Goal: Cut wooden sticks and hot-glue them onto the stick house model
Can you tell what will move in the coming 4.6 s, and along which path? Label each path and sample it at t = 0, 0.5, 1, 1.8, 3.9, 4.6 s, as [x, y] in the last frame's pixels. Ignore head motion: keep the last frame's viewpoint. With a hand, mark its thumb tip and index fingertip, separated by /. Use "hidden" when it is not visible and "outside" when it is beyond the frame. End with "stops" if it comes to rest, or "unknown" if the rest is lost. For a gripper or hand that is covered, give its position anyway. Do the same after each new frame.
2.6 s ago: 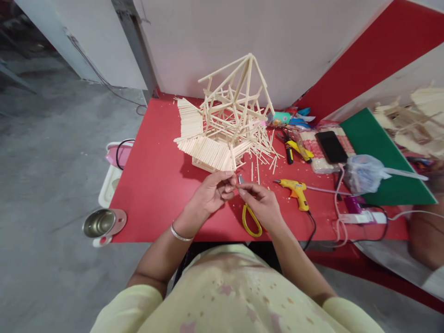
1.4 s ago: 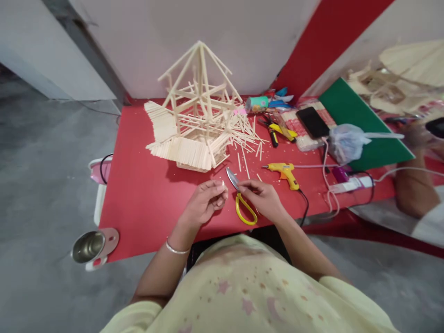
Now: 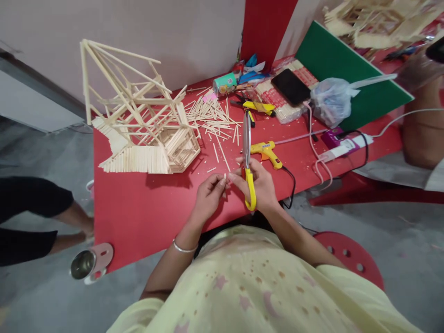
scissors with yellow and red handles: [248, 166] [241, 171] [233, 187] [229, 190] [217, 183] [217, 183]
yellow hot glue gun: [266, 151] [266, 151] [266, 151] [266, 151] [243, 123] [176, 128]
short wooden stick piece: [225, 177] [220, 174] [215, 179] [211, 177] [170, 178] [163, 175]
left hand: [228, 179]/[228, 184] [221, 176]/[223, 179] [217, 177]/[219, 182] [213, 178]/[217, 184] [168, 181]/[174, 183] [165, 180]/[169, 186]
right hand: [230, 176]/[236, 163] [228, 180]/[233, 164] [235, 194]/[231, 176] [232, 198]/[226, 186] [236, 158]/[243, 140] [183, 141]/[176, 115]

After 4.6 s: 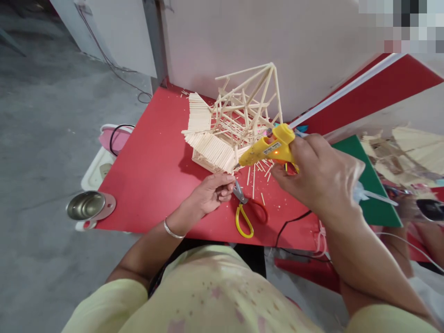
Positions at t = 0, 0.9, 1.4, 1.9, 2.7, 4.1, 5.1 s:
left hand: [235, 179]/[230, 185] [235, 176]/[230, 182] [236, 173]/[233, 178] stops

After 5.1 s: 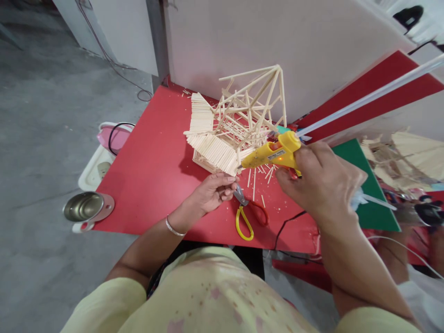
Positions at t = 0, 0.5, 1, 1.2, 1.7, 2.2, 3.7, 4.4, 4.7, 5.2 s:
yellow hot glue gun: [277, 153] [278, 152] [278, 152] [278, 152] [287, 155] [316, 199] [293, 204] stops
short wooden stick piece: [237, 176] [236, 176] [237, 176] [237, 176] [237, 179] [242, 184] [245, 191] [239, 187] hidden hidden
left hand: [236, 180]/[236, 181] [236, 182]/[238, 182] [236, 182]/[238, 181] [235, 183]/[238, 181] [235, 185]/[239, 181] [238, 189]/[240, 183] [244, 194]/[243, 191] [241, 186]/[236, 190] [241, 182]/[244, 182] [241, 184]/[244, 182]
right hand: [286, 165]/[290, 149] [286, 165]/[291, 149] [284, 165]/[291, 149] [284, 166]/[292, 150] [282, 170]/[298, 157] [302, 211]/[307, 211] [289, 213]/[296, 206] [274, 185]/[269, 184] [281, 175]/[276, 173] [264, 163]/[262, 162]

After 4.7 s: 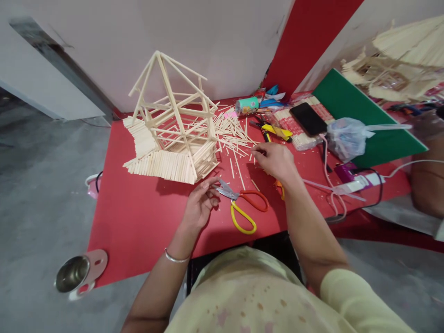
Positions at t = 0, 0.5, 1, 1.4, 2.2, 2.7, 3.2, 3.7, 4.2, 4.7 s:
short wooden stick piece: hidden hidden hidden hidden hidden hidden hidden [222, 193] [210, 203] [200, 198]
thin wooden stick: hidden hidden hidden hidden hidden hidden hidden [240, 165] [214, 204] [205, 202]
left hand: [209, 184]/[218, 180] [211, 185]/[217, 180] [211, 185]/[220, 175] [213, 185]/[221, 175] [212, 184]/[221, 175] [212, 184]/[222, 177] [211, 185]/[221, 178] [224, 193]/[218, 201] [212, 207]/[214, 206] [201, 202]/[203, 203]
right hand: [256, 153]/[253, 153] [239, 148]/[238, 146] [232, 138]/[230, 138] [234, 138]/[231, 136] [239, 139]/[237, 138] [236, 140]/[235, 139] [237, 142]/[235, 139] [240, 162]/[240, 163] [223, 210]/[214, 214] [212, 208]/[200, 211]

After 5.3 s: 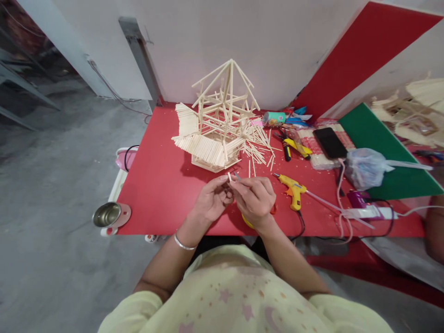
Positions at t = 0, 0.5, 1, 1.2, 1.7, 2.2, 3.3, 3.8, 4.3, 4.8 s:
scissors with yellow and red handles: [245, 202] [245, 202] [245, 202] [245, 202] [245, 202] [245, 202] [259, 199] [265, 183] [267, 188] [273, 187]
short wooden stick piece: [230, 178] [249, 183] [263, 172] [255, 166] [263, 174] [264, 188] [250, 184] [257, 191] [261, 191] [262, 192]
thin wooden stick: [232, 182] [253, 190] hidden hidden hidden hidden hidden hidden hidden hidden
left hand: [229, 178]/[232, 178] [251, 183]/[246, 183] [268, 171]/[262, 173] [261, 166]/[255, 170] [272, 173]/[263, 176] [267, 188]/[261, 190] [249, 184]/[247, 181] [259, 193]/[257, 193] [266, 192]/[259, 195] [266, 195]/[266, 193]
right hand: [235, 188]/[229, 184] [259, 194]/[256, 189] [265, 152]/[262, 152] [264, 148]/[261, 148] [268, 150]/[264, 151] [275, 189]/[265, 188] [263, 206]/[267, 195] [263, 185]/[271, 175] [263, 190]/[271, 179] [267, 189]/[275, 179]

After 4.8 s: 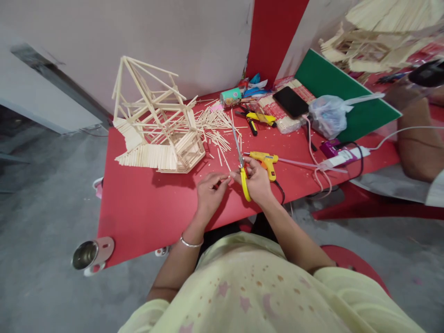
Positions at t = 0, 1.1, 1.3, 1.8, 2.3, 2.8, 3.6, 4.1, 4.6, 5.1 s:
scissors with yellow and red handles: [242, 167] [241, 187] [235, 187] [233, 188] [233, 188] [233, 189] [238, 177] [235, 169] [240, 176] [233, 168]
short wooden stick piece: [226, 179] [220, 173] hidden hidden hidden hidden [222, 176] [223, 172] [215, 169] [222, 173]
left hand: [230, 180]/[230, 178] [221, 174]/[217, 173] [221, 174]/[215, 173] [220, 174]/[214, 174] [218, 175]/[214, 175] [219, 176]/[214, 177] [221, 173]/[220, 178] [225, 176]/[221, 172] [218, 172]/[213, 170] [223, 174]/[219, 173]
right hand: [229, 174]/[238, 160] [233, 193]/[240, 171] [229, 194]/[237, 171] [227, 194]/[233, 174] [227, 194]/[231, 180] [227, 196]/[232, 178] [230, 184]/[233, 169] [225, 173]/[231, 160] [233, 182]/[238, 170] [225, 175]/[229, 160]

